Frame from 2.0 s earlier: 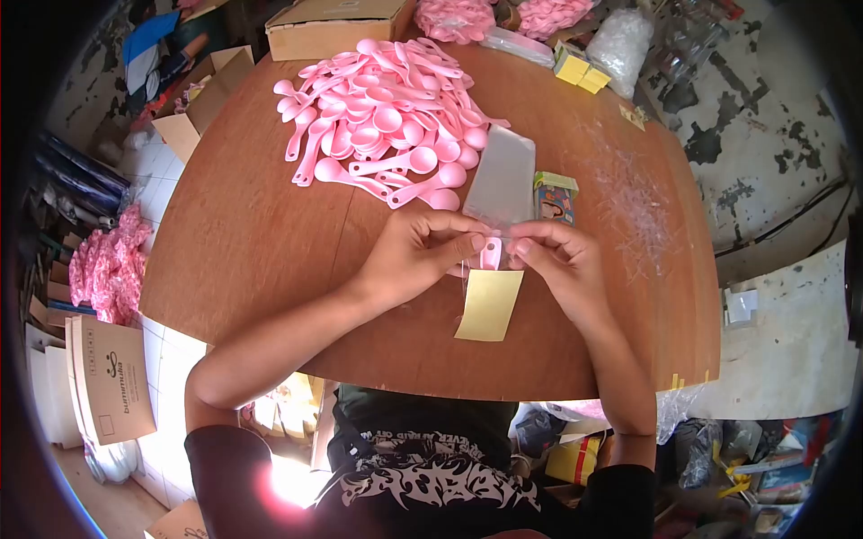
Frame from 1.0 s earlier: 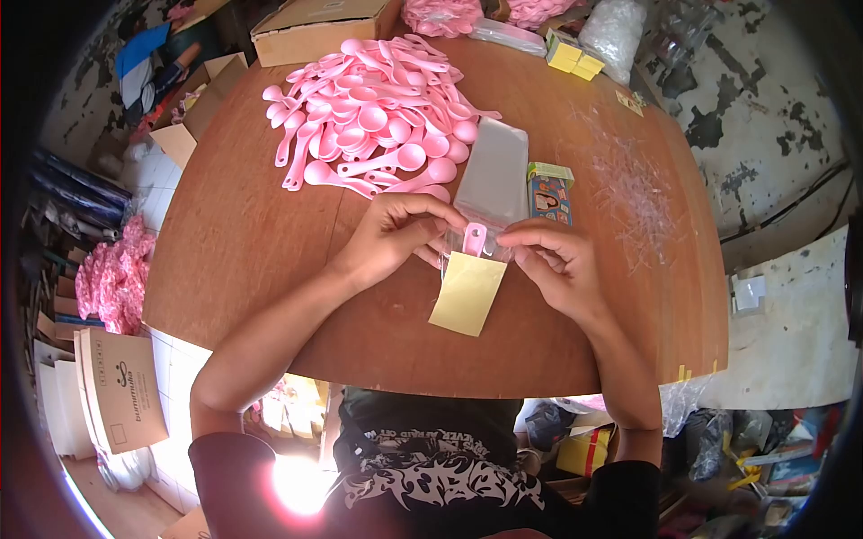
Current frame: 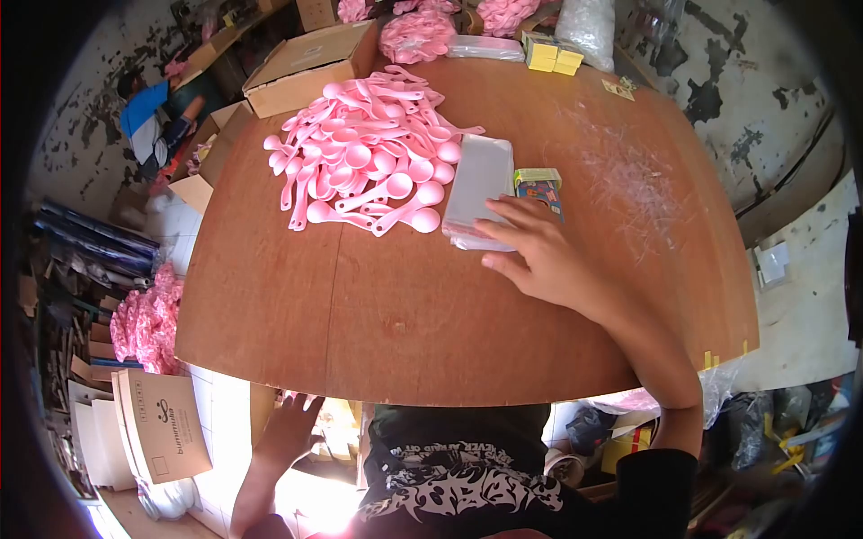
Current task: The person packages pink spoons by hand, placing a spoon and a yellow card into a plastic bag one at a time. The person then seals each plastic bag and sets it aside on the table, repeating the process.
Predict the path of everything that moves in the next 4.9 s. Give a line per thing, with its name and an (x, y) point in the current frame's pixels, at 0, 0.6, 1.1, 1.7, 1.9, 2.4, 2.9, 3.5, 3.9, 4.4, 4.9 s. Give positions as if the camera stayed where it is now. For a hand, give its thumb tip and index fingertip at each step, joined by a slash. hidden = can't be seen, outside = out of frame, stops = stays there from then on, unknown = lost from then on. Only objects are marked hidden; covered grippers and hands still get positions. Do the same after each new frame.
clear plastic bag: (480, 187) (480, 187) (479, 190) (472, 265) (464, 264) (467, 282) (467, 289) (467, 287) (461, 284) (474, 274) (474, 267)
yellow card with printed front: (539, 195) (539, 195) (539, 195) (539, 195) (536, 206) (514, 219) (510, 221) (503, 229) (485, 260) (476, 270) (462, 278)
left hand: (327, 431)/(330, 396) (469, 256)/(488, 229) (442, 240)/(456, 195) (458, 256)/(467, 247) (454, 242)/(466, 233) (468, 267)/(474, 266) (467, 270)/(474, 266) (465, 269)/(472, 268) (463, 271)/(468, 265) (480, 258)/(482, 250) (514, 238)/(510, 227)
right hand: (487, 254)/(480, 221) (483, 258)/(482, 207) (503, 233)/(494, 196) (548, 231)/(543, 211) (549, 228)/(546, 213) (556, 203)/(553, 197) (551, 201)/(543, 199) (542, 201)/(536, 204) (518, 228)/(515, 234) (508, 242)/(505, 239) (515, 261)/(502, 242)

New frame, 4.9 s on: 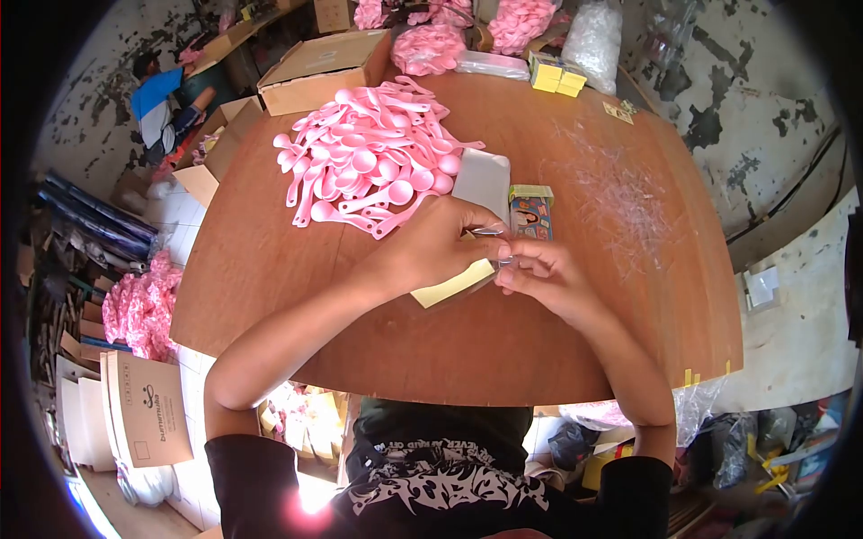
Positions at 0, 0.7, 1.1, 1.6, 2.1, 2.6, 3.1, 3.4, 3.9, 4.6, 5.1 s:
clear plastic bag: (465, 274) (444, 304) (438, 307) (431, 282) (437, 295) (432, 302) (433, 304) (438, 305) (516, 201) (426, 318) (422, 341)
yellow card with printed front: (453, 282) (406, 324) (387, 322) (388, 299) (394, 310) (385, 312) (384, 315) (393, 315) (388, 321) (380, 330) (382, 346)
pink plastic spoon: (465, 146) (465, 146) (458, 144) (511, 157) (504, 218) (478, 260) (476, 259) (469, 268) (518, 201) (431, 302) (434, 320)
left hand: (503, 247)/(500, 237) (452, 302)/(459, 279) (443, 314)/(454, 295) (440, 283)/(445, 265) (440, 294)/(445, 273) (447, 301)/(455, 273) (448, 300)/(456, 265) (448, 300)/(455, 266) (441, 282)/(446, 228) (438, 265)/(450, 248) (435, 296)/(448, 278)
right hand: (503, 268)/(492, 250) (512, 228)/(511, 227) (463, 139)/(458, 130) (511, 168)/(504, 152) (544, 202)/(536, 197) (498, 236)/(507, 218) (500, 230)/(508, 220) (494, 239)/(501, 230) (571, 176)/(563, 159) (457, 253)/(449, 246) (454, 270)/(461, 270)

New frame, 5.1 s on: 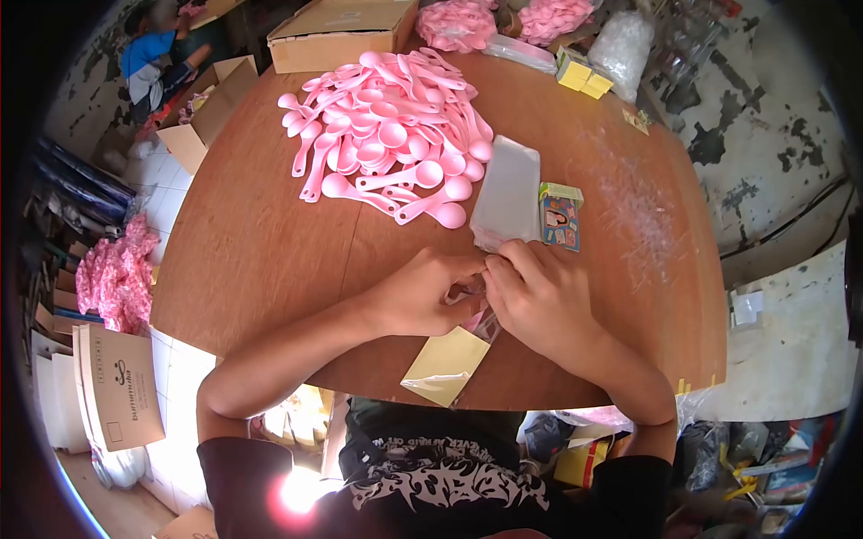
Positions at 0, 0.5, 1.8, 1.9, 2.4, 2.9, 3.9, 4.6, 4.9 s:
clear plastic bag: (458, 348) (491, 320) (488, 297) (489, 296) (487, 298) (494, 289) (498, 305) hidden hidden
yellow card with printed front: (446, 367) (473, 354) (484, 312) (486, 312) (484, 313) (490, 307) (488, 324) hidden hidden
pink plastic spoon: (471, 323) (488, 309) (494, 270) (495, 271) (493, 272) (497, 262) (504, 275) hidden hidden
left hand: (475, 298)/(489, 280) (485, 283)/(509, 255) (477, 247)/(490, 237) (473, 251)/(487, 243) (464, 257)/(484, 248) (484, 273)/(485, 242) (481, 281)/(490, 253) (350, 447)/(358, 424) (446, 472)/(467, 452)
right hand: (500, 272)/(510, 274) (654, 203)/(645, 201) (528, 258)/(520, 256) (528, 261)/(520, 263) (528, 265)/(518, 263) (543, 254)/(548, 245) unknown

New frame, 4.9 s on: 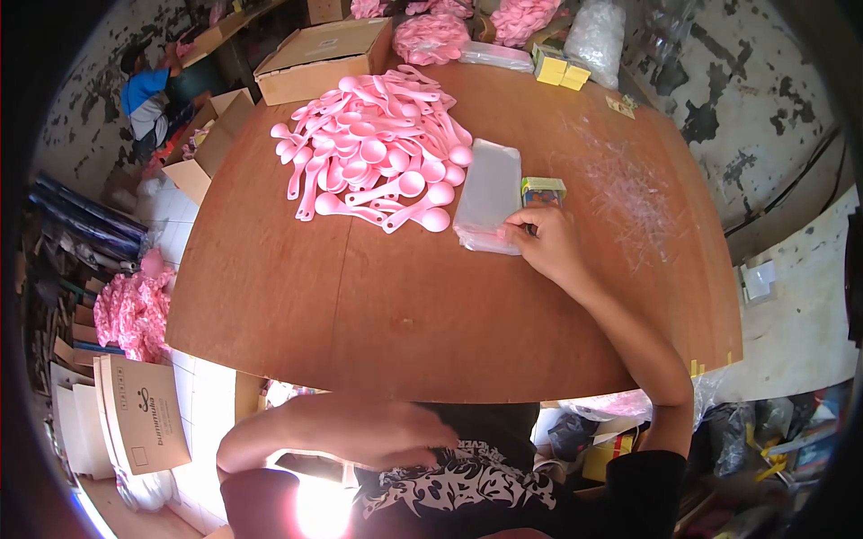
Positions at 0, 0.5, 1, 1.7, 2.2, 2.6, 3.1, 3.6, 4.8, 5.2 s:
clear plastic bag: (488, 195) (493, 186) (489, 181) (486, 187) (476, 185) (466, 199) (448, 150) (446, 127) (463, 138) (469, 158)
yellow card with printed front: (542, 198) (542, 198) (546, 205) (534, 146) (472, 177) (459, 200) (409, 165) (398, 156) (431, 155) (440, 171)
left hand: (435, 460)/(456, 441) (476, 208)/(478, 196) (478, 159)/(479, 140) (496, 187)/(506, 159) (493, 158)/(498, 139) (494, 159)/(498, 142) (437, 152)/(447, 115) (428, 141)/(438, 93) (459, 157)/(465, 122) (469, 179)/(480, 138)
right hand: (504, 228)/(507, 226) (523, 211)/(523, 201) (561, 222)/(560, 211) (579, 131)/(573, 127) (508, 151)/(505, 142) (495, 180)/(487, 169) (486, 122)/(486, 110) (404, 118)/(402, 107) (595, 85)/(599, 74) (589, 87)/(592, 75)

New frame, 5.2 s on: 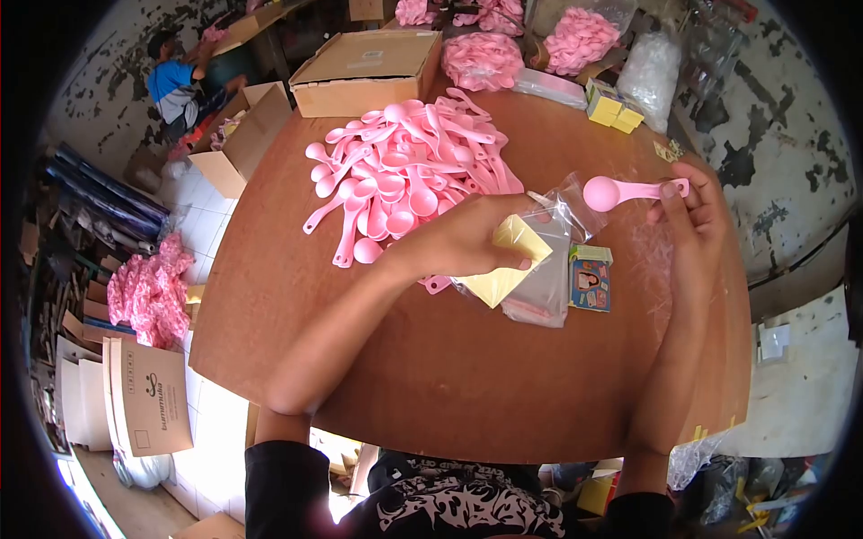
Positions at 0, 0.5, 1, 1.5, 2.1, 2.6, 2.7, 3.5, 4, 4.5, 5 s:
clear plastic bag: (530, 240) (533, 241) (531, 250) (528, 271) (537, 270) (542, 273) (541, 274) (595, 266) (572, 323) (560, 344) (573, 351)
yellow card with printed front: (503, 263) (504, 264) (506, 268) (514, 280) (523, 289) (529, 293) (527, 295) (566, 276) (546, 342) (530, 367) (534, 371)
pink plastic spoon: (635, 191) (636, 194) (628, 207) (594, 223) (571, 228) (568, 240) (571, 245) (593, 268) (570, 330) (562, 346) (561, 359)
left hand: (528, 265)/(543, 215) (531, 267)/(545, 209) (535, 270)/(551, 218) (552, 272)/(563, 225) (567, 250)/(569, 232) (569, 246)/(569, 207) (570, 252)/(568, 193) (584, 271)/(584, 205) (586, 285)/(593, 276) (574, 310)/(590, 292) (573, 332)/(595, 313)
right hand: (667, 181)/(670, 163) (668, 182)/(670, 164) (658, 189)/(659, 169) (620, 198)/(623, 175) (590, 209)/(604, 189) (585, 217)/(584, 206) (589, 220)/(586, 209) (651, 228)/(648, 192) (615, 287)/(617, 269) (604, 295)/(611, 291) (624, 304)/(629, 299)

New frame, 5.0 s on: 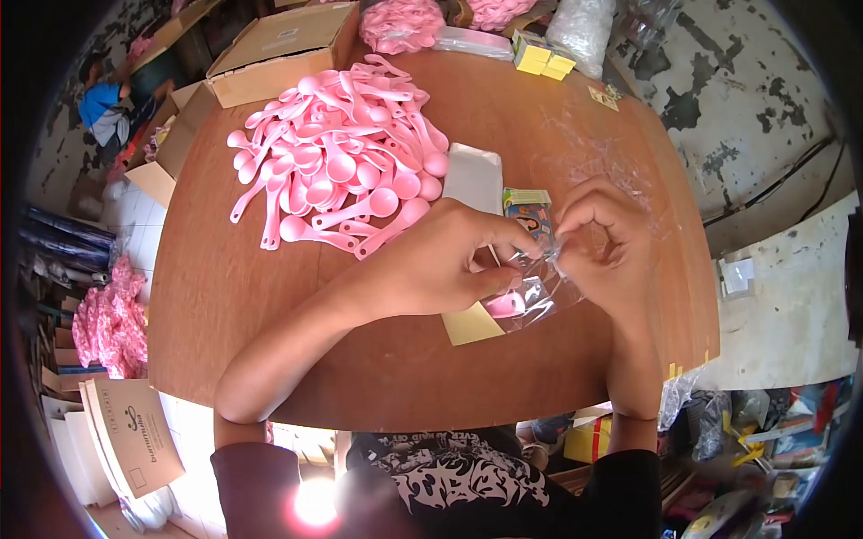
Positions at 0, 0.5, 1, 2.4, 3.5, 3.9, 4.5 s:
clear plastic bag: (512, 296) (517, 252) (522, 220) (452, 318) (444, 313) (254, 458) hidden
yellow card with printed front: (473, 323) (482, 284) hidden (448, 334) (437, 327) (246, 466) hidden
pink plastic spoon: (500, 307) (512, 263) (525, 223) (462, 292) (458, 285) hidden hidden
clear plastic bag: (473, 181) (473, 181) (473, 181) (473, 181) (473, 181) (473, 181) (463, 197)
left hand: (510, 276)/(531, 253) (512, 239)/(523, 209) (511, 234)/(498, 131) (432, 276)/(444, 261) (435, 296)/(434, 265) (250, 460)/(257, 436) (353, 333)/(366, 294)
right hand: (563, 239)/(566, 232) (618, 188)/(623, 180) (548, 202)/(545, 197) (480, 273)/(473, 265) (469, 296)/(467, 275) (515, 269)/(511, 251) (479, 230)/(479, 231)

